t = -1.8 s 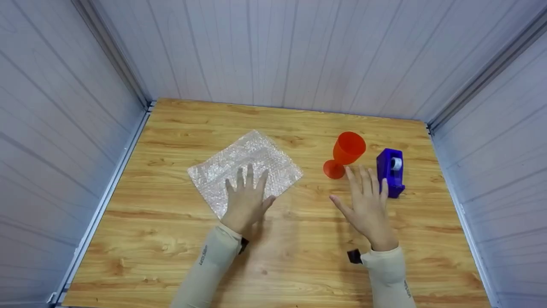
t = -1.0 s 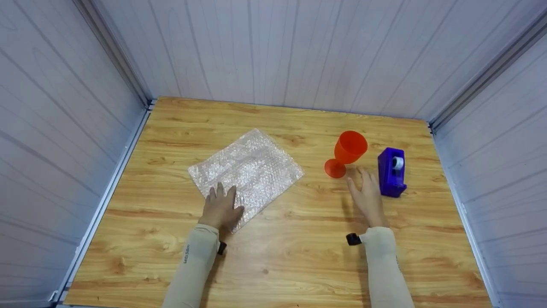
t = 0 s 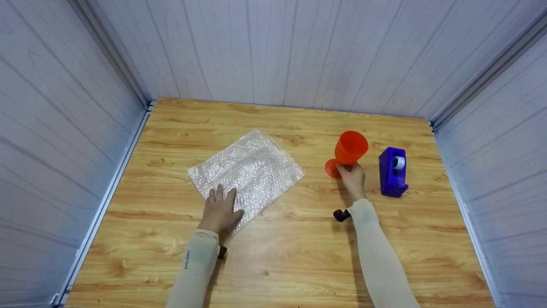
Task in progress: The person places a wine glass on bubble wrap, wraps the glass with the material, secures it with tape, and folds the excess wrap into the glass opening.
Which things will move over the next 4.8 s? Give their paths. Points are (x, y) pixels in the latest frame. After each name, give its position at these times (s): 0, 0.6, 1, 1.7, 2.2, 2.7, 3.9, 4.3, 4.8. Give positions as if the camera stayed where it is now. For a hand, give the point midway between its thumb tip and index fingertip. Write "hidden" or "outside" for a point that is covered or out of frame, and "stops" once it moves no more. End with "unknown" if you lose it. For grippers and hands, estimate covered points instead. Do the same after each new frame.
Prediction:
red plastic wine glass: (347, 153) (349, 153) (357, 147) (363, 153) (360, 158) (359, 159) (355, 159) (342, 161) (324, 164)
clear bubble wrap sheet: (246, 175) (246, 175) (247, 175) (262, 179) (275, 181) (289, 184) (305, 188) stops
left hand: (236, 198) (235, 199) (236, 198) (242, 197) (251, 198) (265, 199) (278, 204) (270, 197) (253, 190)
right hand: (337, 162) (339, 161) (344, 157) (350, 163) (347, 169) (347, 171) (343, 174) (334, 177) (318, 181)

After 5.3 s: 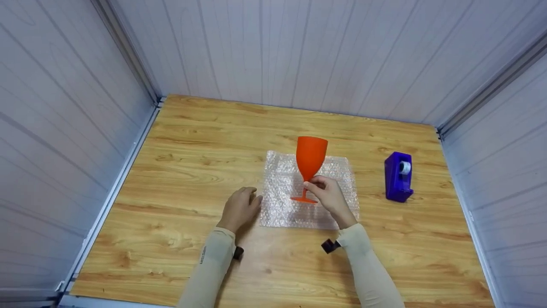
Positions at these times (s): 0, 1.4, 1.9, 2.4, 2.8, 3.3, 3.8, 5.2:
red plastic wine glass: (309, 166) (277, 176) stops
left hand: (256, 191) (255, 193) (258, 179) (261, 170) (263, 169) (269, 172) (271, 172) (274, 168)
right hand: (302, 183) (272, 191) (273, 190) (280, 187) (286, 177) (281, 174) stops

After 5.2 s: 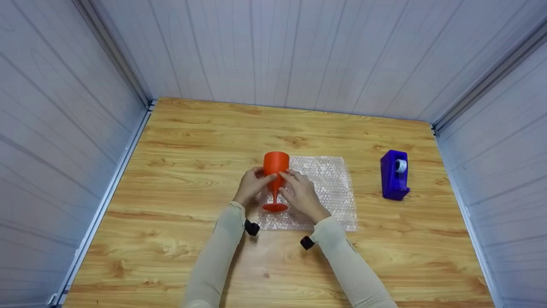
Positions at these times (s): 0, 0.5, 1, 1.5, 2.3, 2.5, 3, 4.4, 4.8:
red plastic wine glass: (276, 178) (277, 178) (279, 178) (280, 178) (283, 179) (284, 179) (287, 179) (291, 179) (294, 179)
left hand: (269, 170) (270, 169) (276, 168) (274, 167) (268, 165) (271, 166) (276, 165) (281, 165) (283, 165)
right hand: (277, 179) (279, 177) (282, 176) (283, 174) (287, 172) (289, 173) (291, 172) (295, 176) (297, 176)

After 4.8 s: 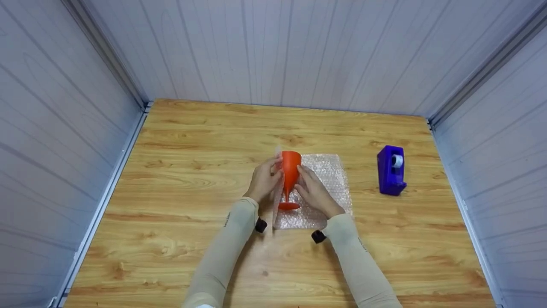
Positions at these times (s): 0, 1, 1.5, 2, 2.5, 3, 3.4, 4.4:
red plastic wine glass: (291, 177) (294, 177) (295, 178) (299, 177) stops
left hand: (280, 163) (286, 162) (287, 162) (291, 163) stops

